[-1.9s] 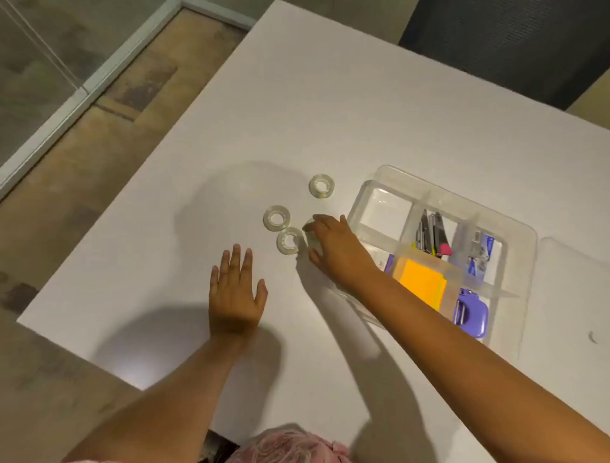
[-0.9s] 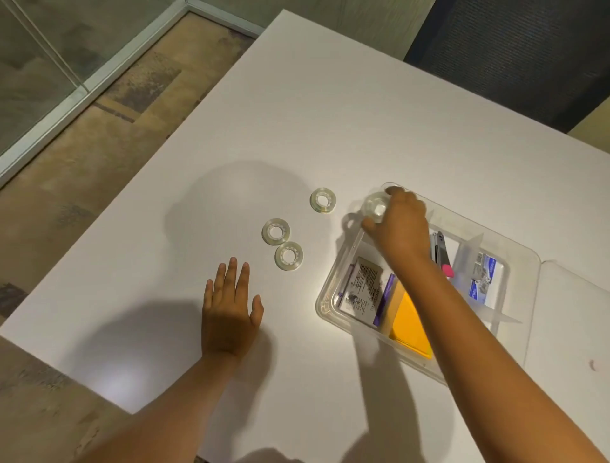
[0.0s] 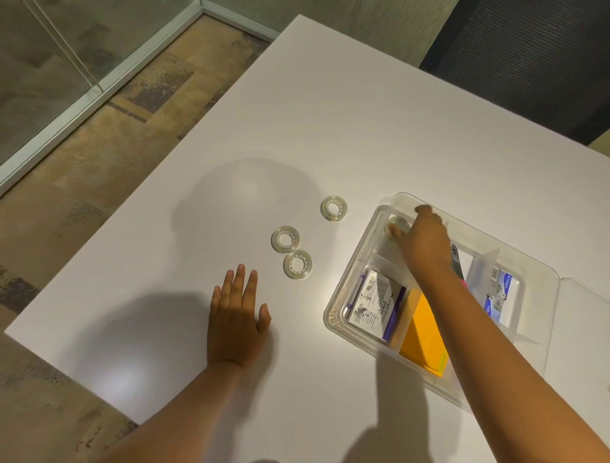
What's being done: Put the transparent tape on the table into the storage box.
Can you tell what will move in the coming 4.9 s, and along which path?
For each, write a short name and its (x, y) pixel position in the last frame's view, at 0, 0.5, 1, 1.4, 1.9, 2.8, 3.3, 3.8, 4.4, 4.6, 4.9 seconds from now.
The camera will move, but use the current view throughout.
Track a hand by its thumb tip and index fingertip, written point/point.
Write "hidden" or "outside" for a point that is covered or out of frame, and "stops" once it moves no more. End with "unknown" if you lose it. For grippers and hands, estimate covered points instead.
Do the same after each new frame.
transparent tape roll: (297, 264) (297, 264) (305, 257) (406, 213) (398, 226) stops
transparent tape roll: (285, 239) (285, 239) (285, 239) (285, 239) (285, 239) (285, 239) (282, 239) (352, 224) (397, 244) (396, 245) (392, 249)
right hand: (392, 221)/(416, 208) (281, 273)/(313, 236) (297, 265)/(318, 228) (389, 222)/(422, 198) (391, 233)/(412, 215) (388, 220)/(405, 195) (291, 257)/(279, 229) (344, 235)/(360, 204) (382, 244)/(416, 233) (381, 246)/(418, 235) (376, 250)/(410, 243)

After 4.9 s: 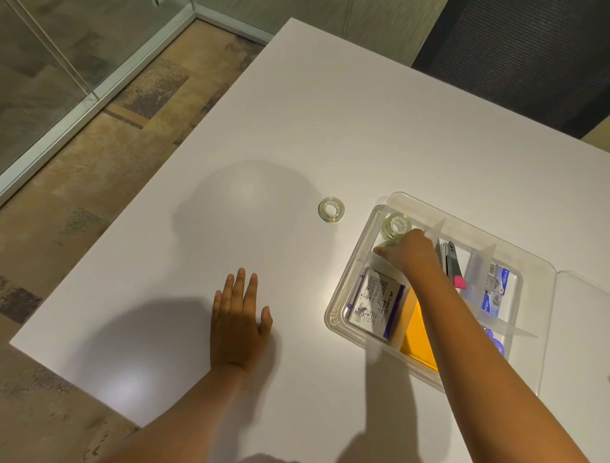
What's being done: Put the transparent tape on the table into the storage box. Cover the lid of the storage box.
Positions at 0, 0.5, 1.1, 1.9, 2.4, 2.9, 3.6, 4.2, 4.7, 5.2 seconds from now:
transparent tape roll: (331, 209) (331, 209) (359, 225) (397, 247) (388, 245) (387, 248) (392, 252) stops
clear plastic box lid: (579, 363) (579, 363) (579, 363) (579, 363) (579, 363) (579, 363) (579, 363) (579, 363) outside hidden
left hand: (262, 308)/(251, 279) (262, 308)/(251, 278) (262, 307)/(251, 276) (262, 307)/(251, 277) (262, 308)/(251, 276) (262, 308)/(251, 278) (266, 309)/(250, 279) (282, 304)/(250, 276) (283, 296)/(250, 272) (395, 284)/(387, 256)
right hand: (374, 249)/(408, 241) (369, 209)/(391, 189) (327, 230)/(314, 215) (383, 247)/(413, 247) (380, 248)/(406, 241) (384, 250)/(398, 250) (556, 307)/(563, 298) (524, 423)/(546, 423) (563, 435)/(567, 433) outside

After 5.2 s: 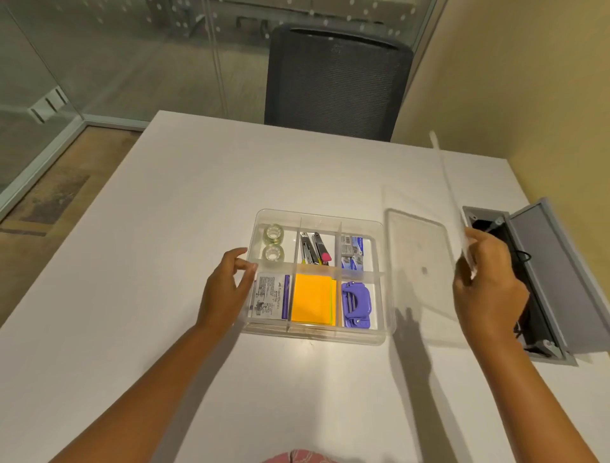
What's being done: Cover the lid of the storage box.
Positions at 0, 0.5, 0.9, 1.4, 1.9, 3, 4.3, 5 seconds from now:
clear plastic box lid: (454, 205) (389, 171) (321, 257) (325, 260) (326, 269) (322, 279) stops
left hand: (253, 265)/(245, 249) (231, 214)/(218, 200) (228, 224)/(238, 241) (246, 246)/(250, 250) (251, 250)/(245, 250) (258, 254)/(233, 235) (292, 242)/(274, 211) (280, 280)/(265, 252)
right hand: (470, 261)/(473, 256) (500, 178)/(528, 192) (421, 196)/(429, 200) (395, 254)/(398, 248) (391, 257)/(395, 251) (383, 261)/(398, 250) (350, 250)/(371, 228) (357, 286)/(371, 265)

